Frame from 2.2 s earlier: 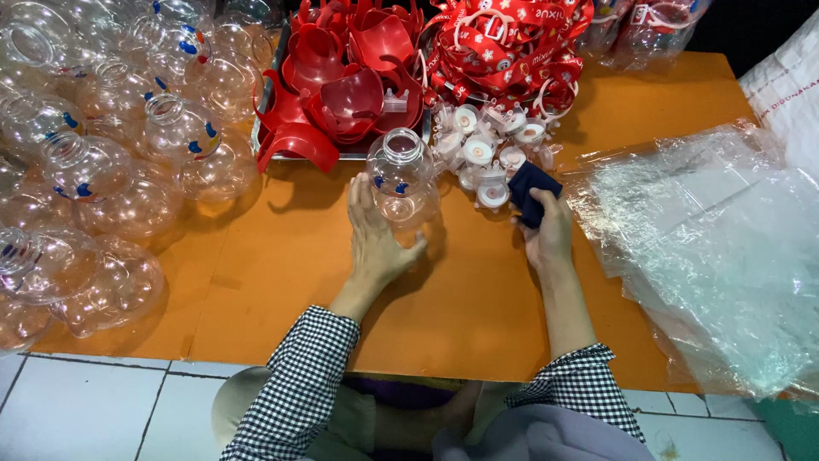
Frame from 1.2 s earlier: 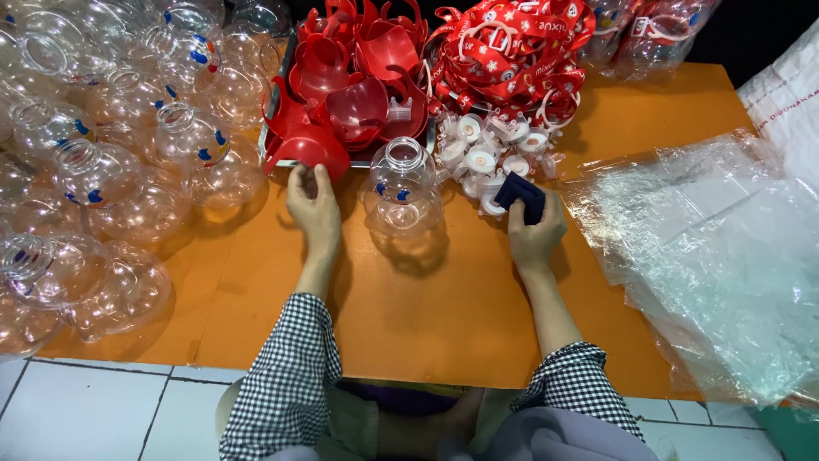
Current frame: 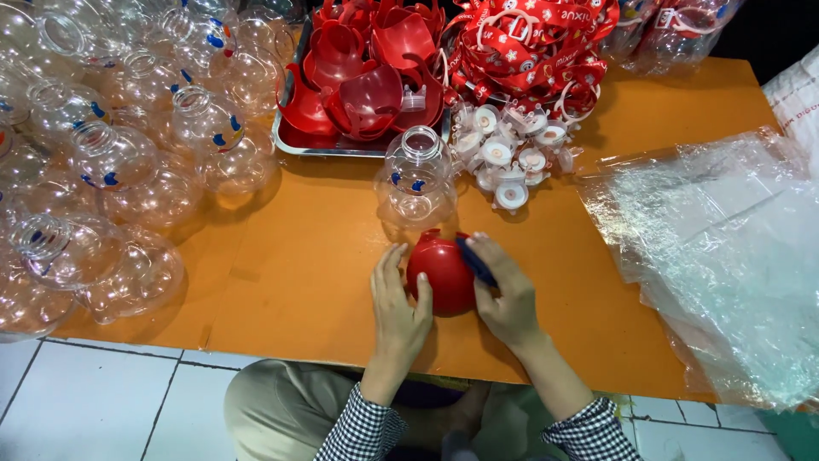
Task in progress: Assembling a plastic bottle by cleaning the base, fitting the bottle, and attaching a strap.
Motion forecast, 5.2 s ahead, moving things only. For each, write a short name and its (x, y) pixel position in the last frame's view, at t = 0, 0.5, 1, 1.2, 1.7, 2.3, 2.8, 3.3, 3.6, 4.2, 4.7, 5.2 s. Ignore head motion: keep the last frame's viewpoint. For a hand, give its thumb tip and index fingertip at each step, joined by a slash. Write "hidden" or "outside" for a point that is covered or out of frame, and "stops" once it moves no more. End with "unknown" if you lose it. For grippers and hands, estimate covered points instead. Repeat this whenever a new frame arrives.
red plastic bottle base: (440, 274) (441, 272) (443, 285) (446, 289) (451, 290) (446, 289) (443, 299) (437, 296) (443, 302) (446, 306) (443, 300) (455, 288)
dark blue cloth: (475, 261) (459, 277) (465, 290) (542, 267) (500, 287) (485, 282) (486, 285) (478, 308) (494, 289) (494, 305) (476, 323) (448, 290)
left hand: (421, 274)/(404, 244) (451, 310)/(429, 245) (460, 317)/(431, 261) (476, 323)/(424, 260) (478, 326)/(431, 250) (471, 323)/(423, 250) (468, 337)/(421, 254) (466, 328)/(412, 253) (472, 342)/(419, 256) (471, 336)/(426, 266) (460, 325)/(420, 265) (459, 307)/(429, 268)
right hand: (479, 269)/(466, 243) (460, 293)/(448, 262) (461, 305)/(453, 283) (539, 268)/(546, 250) (485, 283)/(496, 260) (484, 289)/(474, 261) (493, 290)/(471, 260) (478, 316)/(469, 295) (502, 298)/(488, 264) (501, 315)/(476, 285) (494, 337)/(472, 310) (455, 302)/(432, 279)

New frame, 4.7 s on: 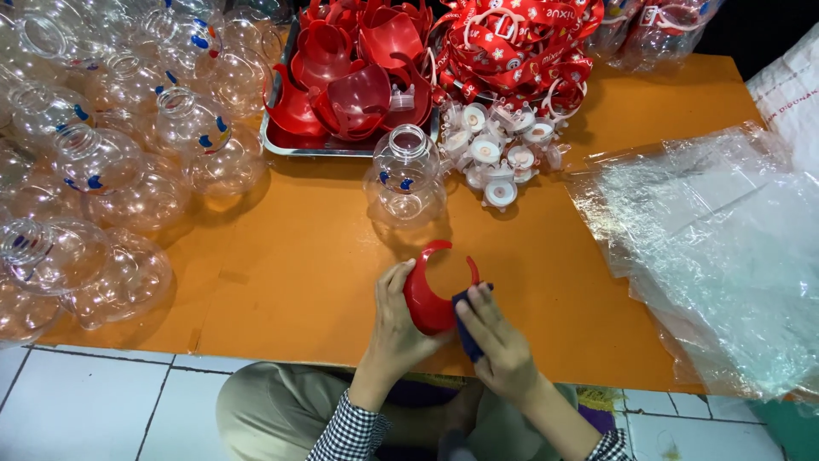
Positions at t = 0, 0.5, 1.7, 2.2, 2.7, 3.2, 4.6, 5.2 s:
red plastic bottle base: (434, 298) (446, 287) (441, 278) (447, 272) (466, 297) (456, 286) (457, 314) (448, 297)
dark blue cloth: (468, 321) (439, 288) (442, 298) (447, 300) (494, 264) (446, 310) (478, 293) (472, 282)
left hand: (453, 323)/(411, 264) (451, 306)/(419, 268) (445, 309)/(408, 255) (452, 322)/(414, 249) (467, 328)/(439, 292) (455, 318)/(432, 278) (480, 358)/(440, 299) (473, 335)/(420, 272)
right hand: (487, 335)/(463, 309) (446, 300)/(422, 278) (444, 316)/(405, 294) (453, 319)/(415, 296) (507, 276)/(486, 245) (450, 336)/(427, 307) (491, 310)/(468, 280) (481, 299)/(465, 265)

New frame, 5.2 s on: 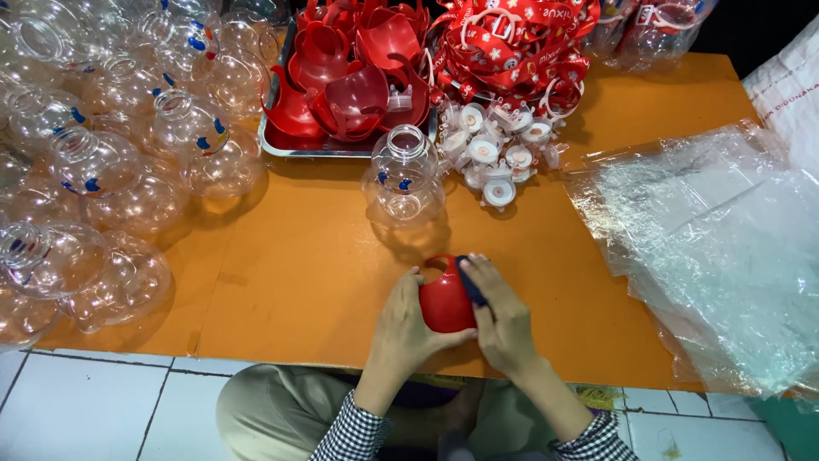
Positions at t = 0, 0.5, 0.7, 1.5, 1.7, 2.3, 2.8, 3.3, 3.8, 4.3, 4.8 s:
red plastic bottle base: (447, 297) (455, 303) (452, 302) (458, 289) (449, 296) (463, 290) (451, 299) (449, 296) (446, 286) (456, 283) (448, 286)
dark blue cloth: (471, 282) (469, 267) (471, 280) (453, 308) (464, 292) (447, 316) (490, 286) (485, 278) (459, 308) (440, 299) (441, 279)
left hand: (472, 335)/(419, 273) (479, 349)/(440, 276) (477, 346)/(438, 276) (450, 330)/(435, 278) (461, 335)/(433, 284) (447, 324)/(434, 289) (471, 349)/(429, 282) (469, 344)/(426, 282) (446, 332)/(423, 289) (442, 318)/(431, 280) (436, 320)/(428, 277)
right hand: (480, 299)/(464, 265) (479, 281)/(462, 253) (481, 298)/(464, 265) (460, 350)/(436, 310) (475, 319)/(453, 286) (452, 362)/(427, 323) (492, 308)/(491, 272) (490, 298)/(481, 263) (467, 339)/(445, 308) (445, 336)/(422, 301) (448, 305)/(423, 275)

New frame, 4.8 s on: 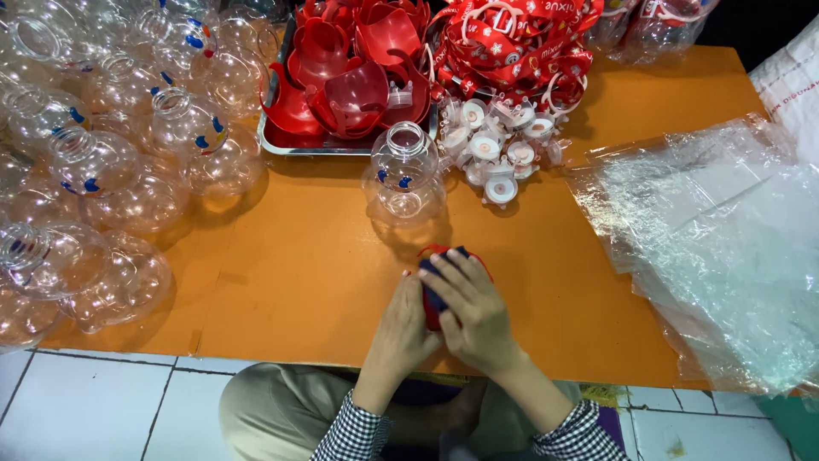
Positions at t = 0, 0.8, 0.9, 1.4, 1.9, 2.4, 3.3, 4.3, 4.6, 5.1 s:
dark blue cloth: (442, 278) (468, 260) (464, 271) (474, 261) (475, 264) (452, 285) (467, 284) (474, 278) (486, 273) (465, 301)
left hand: (437, 318)/(428, 275) (476, 340)/(436, 273) (473, 338)/(433, 270) (470, 330)/(428, 256) (468, 334)/(421, 263) (463, 329)/(425, 269) (466, 335)/(428, 265) (466, 317)/(444, 275) (468, 325)/(421, 264) (465, 343)/(438, 292)
right hand: (449, 303)/(423, 273) (476, 275)/(459, 249) (479, 292)/(457, 259) (475, 276)/(467, 244) (480, 282)/(470, 249) (457, 315)/(439, 281) (480, 308)/(456, 282) (485, 302)/(462, 275) (485, 287)/(475, 255) (463, 318)/(450, 288)

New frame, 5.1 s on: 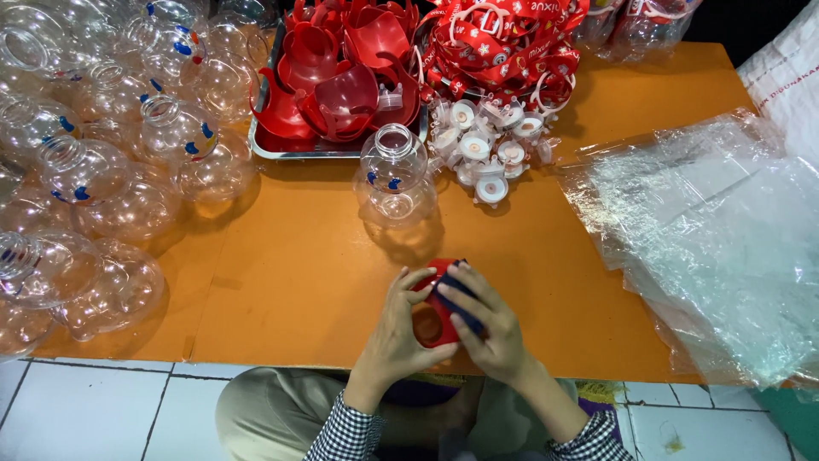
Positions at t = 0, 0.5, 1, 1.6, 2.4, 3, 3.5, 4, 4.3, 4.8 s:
red plastic bottle base: (443, 297) (451, 300) (447, 287) (454, 281) (453, 305) (447, 303) (433, 286) stops
dark blue cloth: (458, 300) (475, 269) (438, 297) (439, 292) (455, 260) (470, 269) (465, 304) (471, 292) (468, 263) (482, 292)
left hand: (459, 342)/(431, 292) (464, 345)/(438, 280) (432, 316)/(403, 250) (444, 321)/(428, 272) (461, 348)/(433, 293) (463, 351)/(432, 274) (432, 316)/(409, 260) (424, 314)/(415, 265) stops
right hand: (456, 317)/(443, 287) (472, 268)/(459, 249) (433, 316)/(421, 291) (437, 318)/(425, 293) (458, 259)/(439, 248) (476, 274)/(458, 252) (472, 333)/(458, 306) (486, 318)/(462, 284) (482, 267)/(477, 297) (496, 309)/(477, 280)

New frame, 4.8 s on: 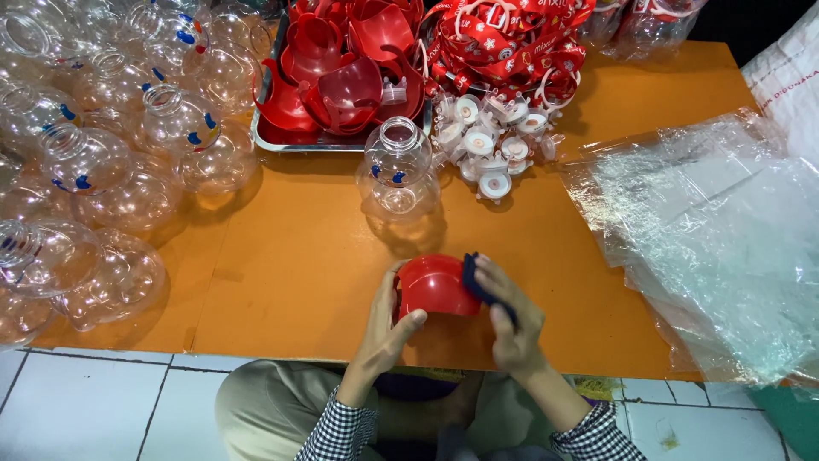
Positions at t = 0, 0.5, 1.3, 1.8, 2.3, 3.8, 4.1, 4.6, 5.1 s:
red plastic bottle base: (436, 286) (440, 287) (440, 303) (451, 284) (446, 295) (465, 260) (457, 271) (442, 263) (440, 262)
dark blue cloth: (484, 287) (463, 301) (449, 271) (432, 287) (471, 263) (499, 282) (494, 286) (502, 264) (449, 287)
left hand: (423, 309)/(420, 262) (449, 320)/(415, 258) (459, 341)/(425, 270) (443, 328)/(424, 278) (462, 340)/(419, 265) (473, 334)/(434, 241) (455, 325)/(424, 243) (446, 310)/(402, 241) (443, 311)/(409, 244)
right hand: (497, 304)/(479, 275) (479, 336)/(461, 308) (468, 294)/(448, 270) (428, 317)/(419, 282) (479, 273)/(463, 247) (478, 261)/(491, 297) (468, 268)/(487, 298) (491, 264)/(487, 261) (451, 314)/(429, 286)

